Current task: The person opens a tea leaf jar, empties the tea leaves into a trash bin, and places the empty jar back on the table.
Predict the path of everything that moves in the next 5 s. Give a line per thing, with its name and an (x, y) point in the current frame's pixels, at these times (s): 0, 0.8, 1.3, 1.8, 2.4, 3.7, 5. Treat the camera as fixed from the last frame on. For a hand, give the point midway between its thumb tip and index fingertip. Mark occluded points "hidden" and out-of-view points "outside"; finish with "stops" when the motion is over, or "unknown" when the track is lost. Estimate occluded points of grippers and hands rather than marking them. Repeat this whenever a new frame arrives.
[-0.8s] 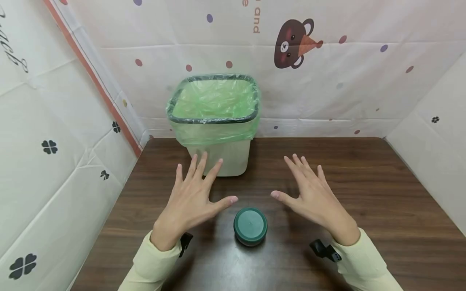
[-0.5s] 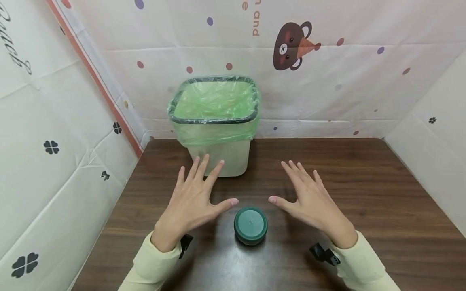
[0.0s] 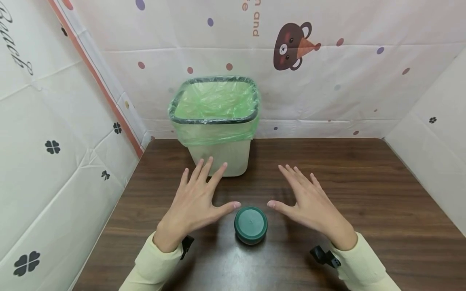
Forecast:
right hand: (277, 184) (274, 192) (274, 198) (271, 204) (270, 208) (267, 218) (260, 230)

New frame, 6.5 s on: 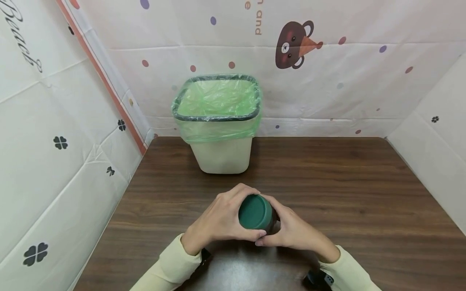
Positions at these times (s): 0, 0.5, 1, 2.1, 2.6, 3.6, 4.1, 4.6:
green round jar lid: (254, 213) (254, 211) (255, 210) (255, 222) (255, 224) (260, 221) (261, 222) (261, 231)
clear glass tea jar: (269, 221) (272, 221) (273, 220) (273, 229) (272, 229) (276, 227) (277, 228) (280, 234)
left hand: (264, 217) (266, 214) (267, 211) (275, 227) (273, 227) (276, 222) (280, 225) (282, 237)
right hand: (257, 220) (257, 218) (257, 220) (258, 228) (258, 237) (257, 232) stops

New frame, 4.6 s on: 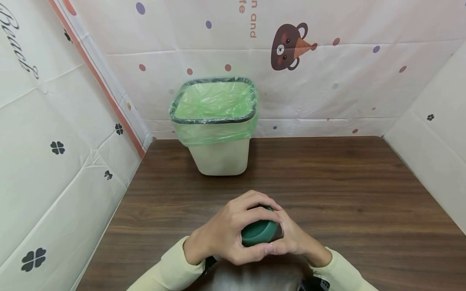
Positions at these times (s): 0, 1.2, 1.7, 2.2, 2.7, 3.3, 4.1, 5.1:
green round jar lid: (258, 231) (258, 235) (258, 224) (258, 222) (258, 222) (257, 227) (257, 232) (255, 220)
left hand: (279, 237) (276, 239) (274, 226) (274, 223) (275, 224) (278, 233) (276, 235) (272, 219)
right hand: (258, 233) (259, 247) (256, 238) (255, 234) (254, 234) (256, 236) (257, 238) (254, 231)

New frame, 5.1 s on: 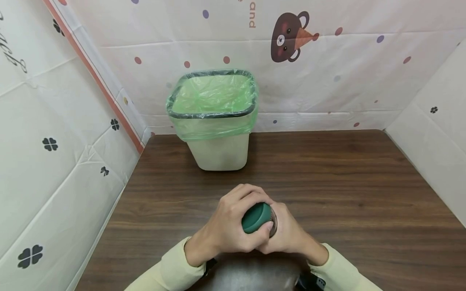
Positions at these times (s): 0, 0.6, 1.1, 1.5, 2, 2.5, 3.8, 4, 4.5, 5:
green round jar lid: (256, 217) (258, 219) (259, 226) (259, 235) (256, 233) (256, 220) (254, 223) (255, 228) (257, 236) (256, 229)
clear glass tea jar: (272, 224) (275, 224) (277, 229) (280, 238) (277, 237) (273, 225) (274, 227) (275, 231) (278, 240) (276, 233)
left hand: (273, 216) (277, 219) (278, 228) (280, 242) (277, 239) (273, 219) (273, 224) (275, 231) (276, 244) (274, 229)
right hand: (254, 228) (256, 232) (257, 235) (260, 237) (259, 239) (255, 231) (256, 236) (257, 239) (264, 240) (256, 236)

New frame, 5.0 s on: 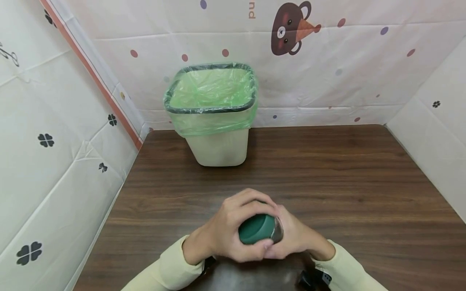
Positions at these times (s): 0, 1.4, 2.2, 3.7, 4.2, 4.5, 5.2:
green round jar lid: (256, 228) (242, 212) (240, 210) (239, 208) (240, 211) (241, 213) (241, 217)
clear glass tea jar: (277, 231) (267, 216) (270, 207) (274, 189) (279, 181) (279, 178) (279, 173)
left hand: (275, 228) (259, 208) (255, 208) (251, 211) (252, 216) (253, 219) (249, 223)
right hand: (256, 235) (255, 219) (259, 211) (269, 193) (274, 184) (277, 180) (279, 173)

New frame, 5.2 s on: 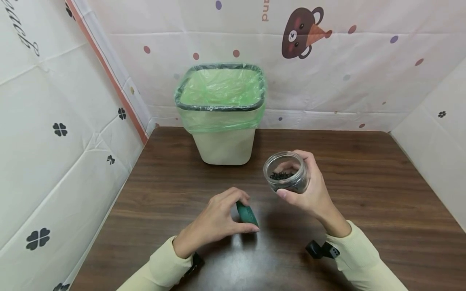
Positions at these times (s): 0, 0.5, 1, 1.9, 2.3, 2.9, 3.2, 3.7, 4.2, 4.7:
green round jar lid: (247, 214) (245, 217) (245, 221) (243, 224) stops
clear glass tea jar: (286, 173) (287, 169) (287, 167) (283, 166) (283, 167) (283, 166) (284, 164) (285, 161) (286, 158) (286, 155)
left hand: (254, 221) (249, 224) (248, 227) (249, 227) (247, 227) (249, 231) (250, 222) (240, 200) (229, 185) (221, 168)
right hand: (286, 174) (287, 169) (287, 168) (284, 167) (283, 168) (283, 167) (284, 165) (285, 162) (286, 158) (285, 154)

